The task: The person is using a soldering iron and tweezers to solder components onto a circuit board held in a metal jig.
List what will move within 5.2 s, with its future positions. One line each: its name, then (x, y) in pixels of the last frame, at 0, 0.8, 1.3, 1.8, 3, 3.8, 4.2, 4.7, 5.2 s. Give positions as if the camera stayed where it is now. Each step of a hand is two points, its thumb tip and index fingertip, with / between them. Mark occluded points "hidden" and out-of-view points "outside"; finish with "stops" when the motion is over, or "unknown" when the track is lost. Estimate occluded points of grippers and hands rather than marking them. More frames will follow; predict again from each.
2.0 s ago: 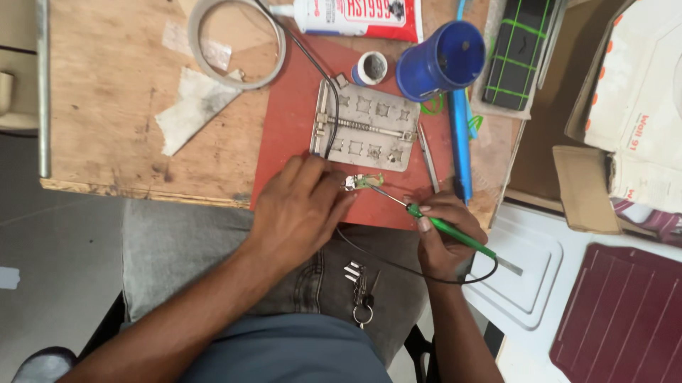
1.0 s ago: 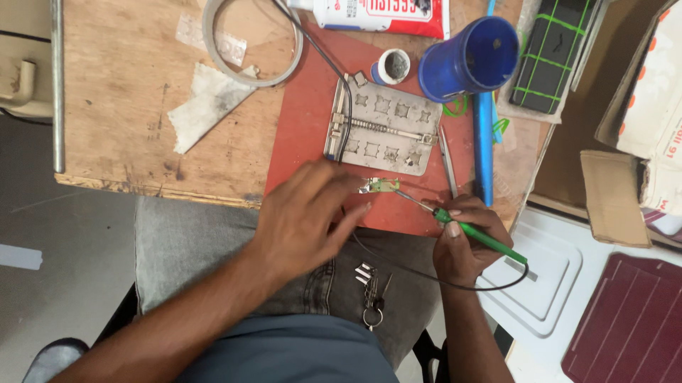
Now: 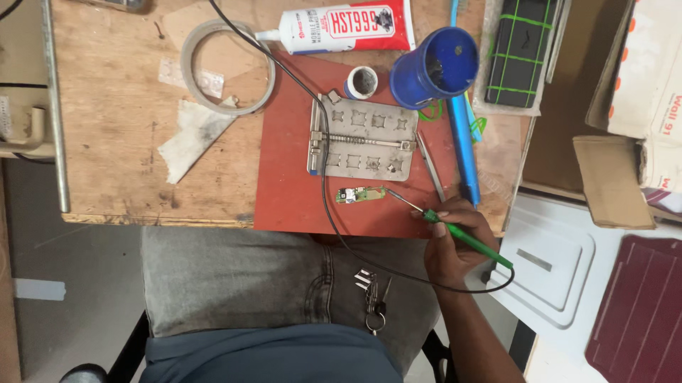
green-handled soldering iron: (448, 226) (434, 222) (425, 227) (416, 225) (403, 233) (437, 214) (445, 217) (438, 239) (426, 217)
small green circuit board: (361, 195) (361, 195) (361, 195) (343, 191) (345, 189) (343, 192) (343, 191) (331, 193) (330, 203)
left hand: (352, 230)/(353, 200) (351, 234)/(354, 207) (346, 343)/(356, 327) (333, 208)/(328, 181) (331, 206)/(326, 188) (331, 208)/(325, 188) (327, 205)/(319, 195) (315, 208)/(319, 193) (313, 217)/(320, 194)
right hand: (437, 219)/(442, 216) (425, 219)/(429, 213) (416, 218)/(419, 215) (411, 218)/(413, 216) (390, 216)/(397, 218) (430, 212)/(438, 203) (430, 204)/(441, 206) (426, 217)/(435, 223) (422, 207)/(425, 209)

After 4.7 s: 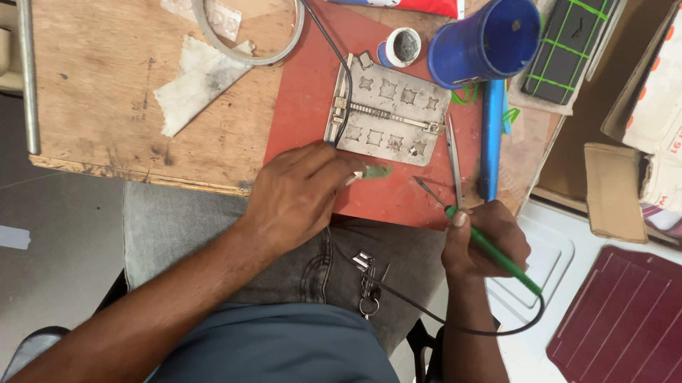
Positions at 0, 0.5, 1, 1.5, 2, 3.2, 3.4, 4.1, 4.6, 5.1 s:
green-handled soldering iron: (474, 234) (464, 209) (450, 214) (449, 213) (442, 224) (438, 226) (435, 233) (437, 230) (447, 214) (448, 218)
small green circuit board: (369, 171) (367, 183) stops
left hand: (346, 185)/(356, 169) (343, 194)/(356, 170) stops
right hand: (465, 210)/(472, 217) (462, 198)/(463, 200) (443, 200)/(446, 201) (442, 202)/(446, 201) (427, 210)/(432, 207) (423, 210)/(429, 208) (420, 217)/(428, 218) (421, 215)/(427, 212) (434, 200)/(435, 200) (435, 202)/(437, 203)

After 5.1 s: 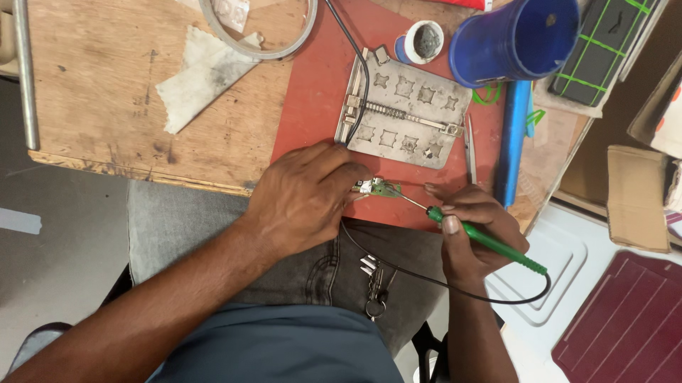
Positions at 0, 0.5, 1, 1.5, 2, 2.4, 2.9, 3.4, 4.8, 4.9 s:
green-handled soldering iron: (461, 228) (447, 240) (478, 241) (460, 237) (451, 239) (445, 246) (468, 236) (461, 228) stops
right hand: (449, 210)/(450, 211) (431, 218)/(438, 217) (458, 226)/(462, 219) (442, 220)/(448, 216) (434, 221)/(440, 217) (428, 228)/(437, 227) (458, 222)/(461, 217) (451, 219)/(453, 211) stops

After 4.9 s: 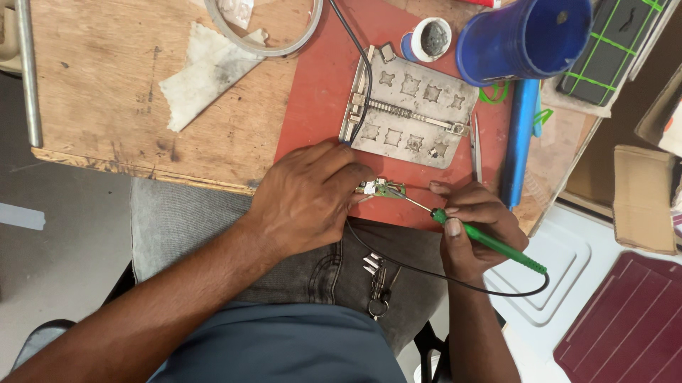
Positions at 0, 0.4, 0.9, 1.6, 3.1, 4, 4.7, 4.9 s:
green-handled soldering iron: (464, 229) (462, 228) (472, 225) (474, 230) (512, 211) (509, 213) (488, 227) (465, 226)
small green circuit board: (380, 188) (379, 188) (380, 189) (380, 187) (432, 283) (441, 272) (385, 175) (384, 178)
left hand: (356, 199)/(370, 175) (356, 198)/(369, 175) (357, 200)/(368, 176) (358, 200)/(370, 175) (399, 300)/(405, 265) (410, 292)/(413, 255) (357, 192)/(369, 169) (356, 194)/(367, 176)
right hand: (452, 215)/(457, 212) (451, 215)/(455, 212) (467, 216)/(470, 207) (463, 218)/(466, 213) (518, 221)/(515, 208) (513, 220)/(508, 207) (493, 229)/(489, 222) (456, 220)/(465, 215)

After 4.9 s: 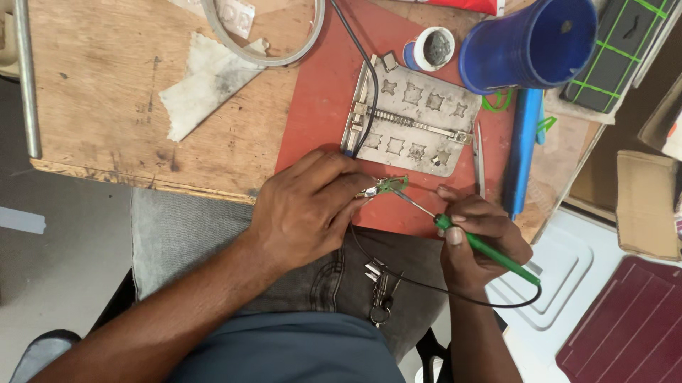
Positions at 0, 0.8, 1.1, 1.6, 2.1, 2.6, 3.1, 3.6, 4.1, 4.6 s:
green-handled soldering iron: (464, 235) (458, 232) (458, 233) (462, 234) (498, 226) (470, 211) (477, 208) (482, 214) (488, 238) (458, 241)
small green circuit board: (383, 187) (381, 189) (381, 189) (382, 188) (378, 197) (354, 215) (328, 223) (348, 197) (391, 188) (388, 187)
left hand: (354, 203)/(365, 186) (357, 205)/(365, 188) (358, 205)/(364, 185) (361, 204)/(366, 185) (358, 209)/(362, 188) (334, 222)/(341, 205) (311, 233)/(311, 213) (333, 207)/(333, 186) (368, 201)/(378, 182) (365, 202)/(372, 180)
right hand: (454, 229)/(463, 223) (447, 221)/(455, 220) (447, 220)/(454, 218) (454, 224)/(462, 220) (499, 227)/(504, 215) (463, 203)/(474, 197) (471, 202)/(475, 195) (471, 211)/(480, 204) (480, 234)/(492, 227) (448, 234)/(455, 232)

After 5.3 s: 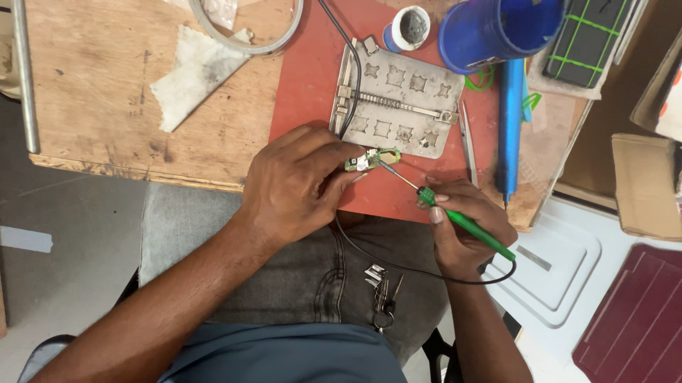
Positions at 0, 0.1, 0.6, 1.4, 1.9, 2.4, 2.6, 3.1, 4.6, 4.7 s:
green-handled soldering iron: (444, 210) (443, 210) (446, 210) (508, 209) (496, 221) (553, 286) (554, 277) (545, 265) (551, 269) (551, 270)
small green circuit board: (372, 160) (373, 160) (372, 160) (379, 170) (400, 214) (427, 271) (425, 261) stops
left hand: (350, 178)/(356, 152) (349, 178)/(355, 150) (349, 178)/(354, 152) (362, 177)/(367, 151) outside (403, 280)/(404, 248) (397, 269)/(403, 239) (394, 263)/(403, 235) (386, 256)/(392, 253) (386, 256)/(393, 254)
right hand: (432, 200)/(437, 197) (432, 200)/(438, 197) (434, 200)/(440, 199) (514, 211)/(511, 202) (499, 227)/(494, 213) (457, 310)/(521, 298) (451, 281)/(521, 276) (451, 278)/(507, 272) (443, 262)/(496, 271) (444, 262)/(497, 273)

